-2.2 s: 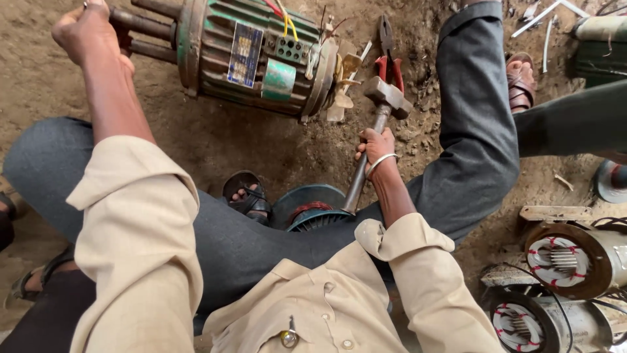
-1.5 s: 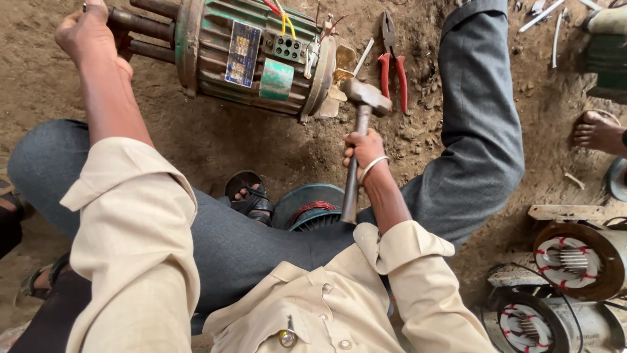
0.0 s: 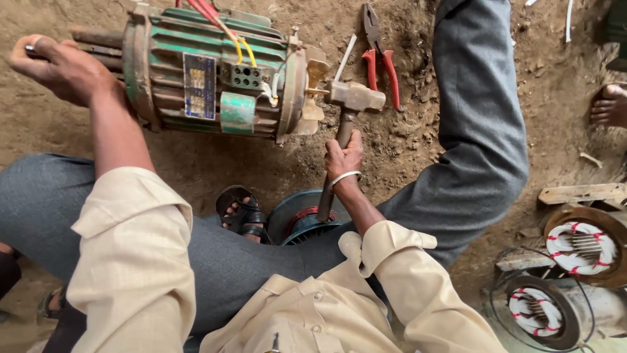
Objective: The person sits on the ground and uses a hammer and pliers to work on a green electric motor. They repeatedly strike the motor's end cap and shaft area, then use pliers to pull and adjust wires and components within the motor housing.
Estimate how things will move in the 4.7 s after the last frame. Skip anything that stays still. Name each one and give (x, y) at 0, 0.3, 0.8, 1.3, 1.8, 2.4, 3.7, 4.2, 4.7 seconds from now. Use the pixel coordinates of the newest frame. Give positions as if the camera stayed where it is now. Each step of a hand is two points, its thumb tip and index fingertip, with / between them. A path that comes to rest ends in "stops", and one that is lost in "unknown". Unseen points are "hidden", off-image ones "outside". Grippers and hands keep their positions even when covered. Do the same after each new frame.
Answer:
green electric motor: (211, 76) (199, 73) (203, 80) (247, 118) stops
metal hammer: (343, 135) (344, 133) (347, 127) (370, 145) stops
red-handled pliers: (378, 55) (378, 55) (378, 55) (378, 70) (379, 92) (417, 156) stops
thin copper wire: hidden hidden hidden hidden hidden (375, 204) (330, 250) (325, 285) (358, 280)
left hand: (32, 49)/(38, 42) (24, 48)/(24, 41) (10, 62)/(36, 55) (21, 158)/(25, 140) (263, 210)/(252, 184) (352, 215)/(350, 212) (281, 267)/(262, 273) (308, 271)/(306, 253) (326, 311)/(348, 257)
right hand: (332, 142)/(341, 140) (331, 141)/(340, 138) (338, 136)/(353, 121) (365, 22)/(379, 6) (382, 52)/(374, 45) (421, 176)/(427, 163) (377, 242)/(381, 240) (328, 296)/(318, 254) (364, 279)/(343, 282)

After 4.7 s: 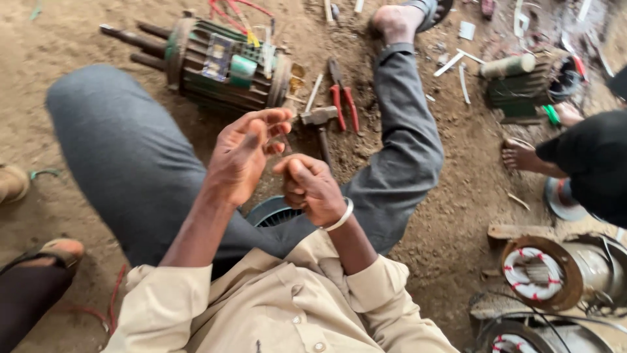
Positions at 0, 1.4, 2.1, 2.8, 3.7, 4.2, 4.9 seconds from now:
red-handled pliers: (341, 92) (341, 92) (341, 92) (341, 92) (329, 91) (329, 92) (298, 131)
thin copper wire: (287, 145) (284, 144) (282, 149) (264, 147) (290, 141) (278, 121) (278, 82)
left hand: (256, 128)/(278, 114) (251, 111)/(268, 104) (245, 100)/(252, 102) (207, 93)/(214, 96) (267, 148)/(269, 144) (269, 133)/(274, 133) (269, 85)/(270, 76)
right hand: (296, 162)/(279, 171) (307, 175)/(303, 165) (309, 181)/(298, 171) (308, 184)/(302, 174) (328, 108)/(335, 93) (332, 116)/(336, 97) (306, 173)/(296, 141)

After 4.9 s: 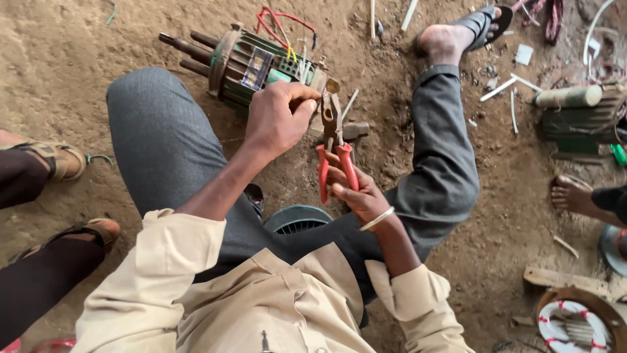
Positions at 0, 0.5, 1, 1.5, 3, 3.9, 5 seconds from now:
red-handled pliers: (334, 145) (343, 146) (342, 147) (340, 148) (384, 125) stops
thin copper wire: (321, 98) (331, 109) (331, 117) (330, 118) (319, 140) (329, 146) (331, 152)
left hand: (312, 100)/(315, 92) (327, 119)/(328, 109) (328, 123)/(327, 117) (328, 122)/(325, 118) (316, 122)/(315, 124) (320, 122)/(320, 124) (316, 132)/(317, 132)
right hand: (336, 187)/(331, 154) (337, 183)/(333, 167) (338, 178)/(337, 167) (336, 175)/(330, 163) (326, 152)/(318, 149) (336, 166)/(335, 156) (343, 170)/(338, 163)

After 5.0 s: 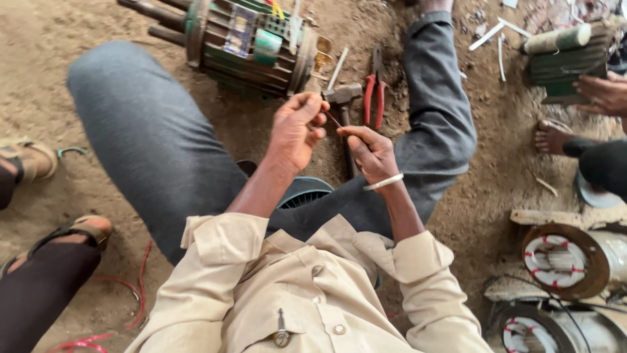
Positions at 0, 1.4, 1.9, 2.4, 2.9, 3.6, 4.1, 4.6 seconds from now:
thin copper wire: (333, 119) (323, 74) (322, 75) (323, 77) hidden hidden (323, 85) (325, 78)
left hand: (316, 97)/(316, 97) (329, 115)/(325, 113) (329, 116)/(325, 113) (329, 117)/(325, 113) (328, 118)/(325, 114) (328, 117)/(326, 112) (328, 117)/(324, 114) (314, 129)/(316, 117)
right hand: (348, 139)/(341, 130) (336, 75)/(333, 74) (329, 72)/(333, 76) (336, 73)/(333, 77) (326, 86)/(332, 77) (331, 76)/(332, 75) (335, 76)/(340, 81) (331, 78)/(338, 72)

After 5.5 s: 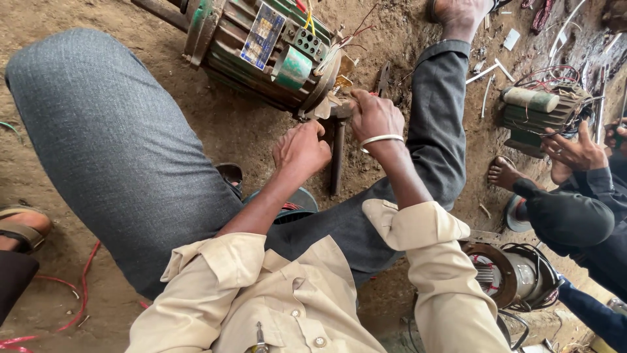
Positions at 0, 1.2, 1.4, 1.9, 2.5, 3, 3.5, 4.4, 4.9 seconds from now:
left hand: (317, 146)/(320, 132) (322, 142)/(323, 127) (322, 140)/(322, 126) (317, 138)/(315, 121) (312, 141)/(310, 126) (314, 141)/(313, 125) (314, 138)/(312, 124) (310, 136)/(310, 125) (294, 134)/(292, 120)
right hand: (351, 102)/(352, 98) (356, 93)/(359, 95) (355, 95)/(355, 93) (345, 88)/(354, 95) (351, 90)/(354, 94) (349, 90)/(351, 99) (344, 95)/(346, 97) (331, 103)/(332, 103) (335, 106)/(334, 107)

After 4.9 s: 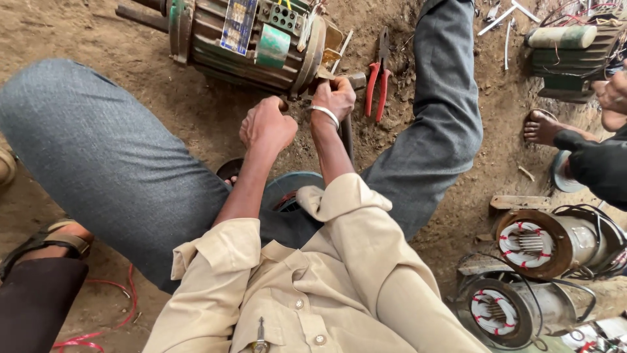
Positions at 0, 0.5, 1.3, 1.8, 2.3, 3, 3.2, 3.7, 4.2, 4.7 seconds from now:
thin copper wire: hidden hidden hidden hidden (320, 89) (319, 61) (320, 59) (323, 57) (328, 54) (337, 69)
left hand: (284, 118)/(282, 104) (283, 115)/(283, 101) (278, 118)/(277, 100) (279, 116)/(276, 104) (316, 116)/(316, 111) (330, 92)/(326, 92) (329, 90)/(327, 93) (336, 79)/(335, 87) (355, 78)/(347, 81) (325, 120)/(325, 101)
right hand: (329, 83)/(328, 84) (328, 83)/(328, 82) (327, 71)/(329, 72) (327, 70)/(329, 69) (340, 43)/(341, 21) (326, 27)/(323, 30) (325, 27)/(323, 29) (322, 25)/(323, 29) (326, 53)/(327, 50) (334, 75)/(341, 59)

